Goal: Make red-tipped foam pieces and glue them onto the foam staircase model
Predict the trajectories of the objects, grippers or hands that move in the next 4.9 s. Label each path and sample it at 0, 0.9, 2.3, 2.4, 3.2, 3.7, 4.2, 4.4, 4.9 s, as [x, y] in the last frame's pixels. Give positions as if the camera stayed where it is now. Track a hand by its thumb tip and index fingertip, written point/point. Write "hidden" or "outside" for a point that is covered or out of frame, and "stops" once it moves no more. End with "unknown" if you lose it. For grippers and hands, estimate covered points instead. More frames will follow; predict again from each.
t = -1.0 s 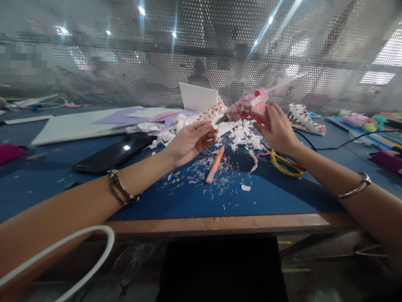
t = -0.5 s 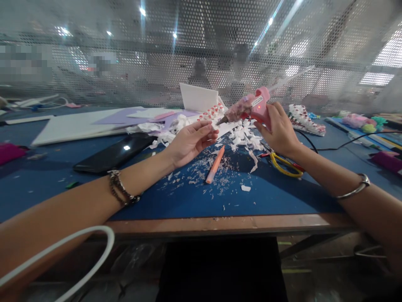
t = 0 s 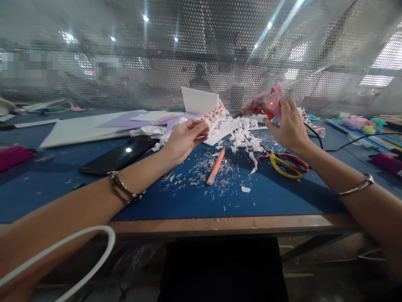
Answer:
pink hot glue gun: [268, 102] [273, 132] [265, 129] stops
red-tipped white foam piece: [205, 124] [202, 126] [204, 134] [205, 134] [198, 134] stops
left hand: [205, 125]/[205, 125] [203, 131]/[206, 131] [202, 137]/[206, 137] [203, 137]/[207, 137] [192, 136]/[197, 131] stops
right hand: [265, 120]/[274, 106] [275, 140]/[280, 140] [209, 132]/[210, 133] [209, 133]/[210, 133] [204, 136]/[203, 137] [204, 137]/[203, 139] [200, 138]/[203, 138] stops

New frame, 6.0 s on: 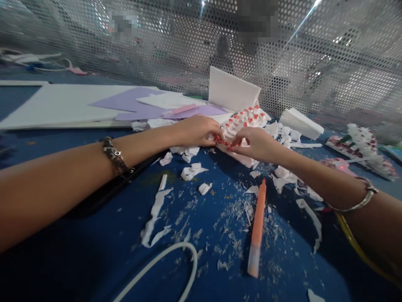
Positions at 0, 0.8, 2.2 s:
red-tipped white foam piece: [224, 143] [224, 142] [234, 151]
red and white foam staircase model: [242, 125] [244, 123] [253, 133]
left hand: [217, 142]/[222, 142] [217, 143]/[222, 141] [241, 162]/[241, 152]
right hand: [232, 148]/[236, 148] [230, 149]/[229, 147] [300, 167]/[296, 171]

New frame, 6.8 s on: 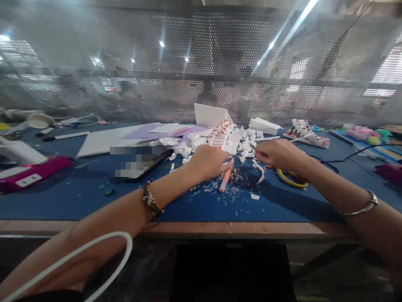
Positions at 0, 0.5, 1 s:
left hand: [232, 163]/[221, 163] [234, 179]/[218, 180] [231, 174]/[217, 180]
right hand: [259, 153]/[265, 159] [270, 138]/[274, 145] [271, 117]/[273, 120]

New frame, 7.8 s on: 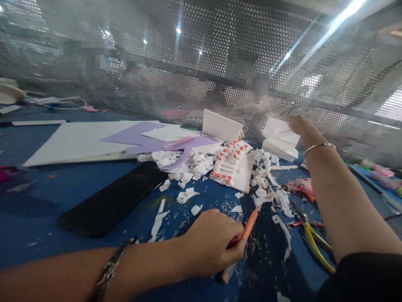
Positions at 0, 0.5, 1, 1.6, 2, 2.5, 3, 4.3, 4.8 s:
orange marker: [242, 242] [243, 241] [241, 241] [241, 241] [241, 241] [245, 239] [226, 227] [260, 262] [260, 262]
white tissue sheet: [281, 132] [282, 117] [385, 131] hidden hidden hidden outside [281, 291] [283, 294]
left hand: [242, 242]/[227, 248] [244, 241]/[227, 247] [256, 227]/[246, 212] [272, 199]/[257, 140] [335, 230]/outside [250, 255]/[253, 215] [234, 228]/[235, 193] [254, 267]/[247, 258] [250, 262]/[249, 249]
right hand: [286, 126]/[287, 123] [295, 118]/[298, 115] [308, 101]/[309, 110] [335, 167]/[339, 179] [335, 236]/[310, 218] [383, 190]/[372, 198] [329, 260]/[318, 248] [289, 270]/[289, 261] [288, 258]/[290, 254]

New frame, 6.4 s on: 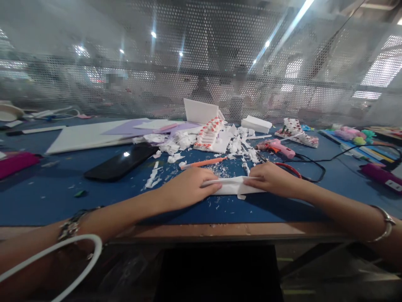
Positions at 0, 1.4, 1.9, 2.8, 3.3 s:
white tissue sheet: [232, 185] [231, 162] [228, 169] [229, 154] [231, 156]
left hand: [222, 184]/[213, 195] [237, 163]/[235, 176] [231, 178]/[233, 181] [211, 157]/[212, 159] [210, 152]/[215, 154]
right hand: [243, 181]/[255, 188] [249, 155]/[249, 154] [247, 152]/[249, 161] [253, 146]/[249, 144] [248, 152]/[243, 154]

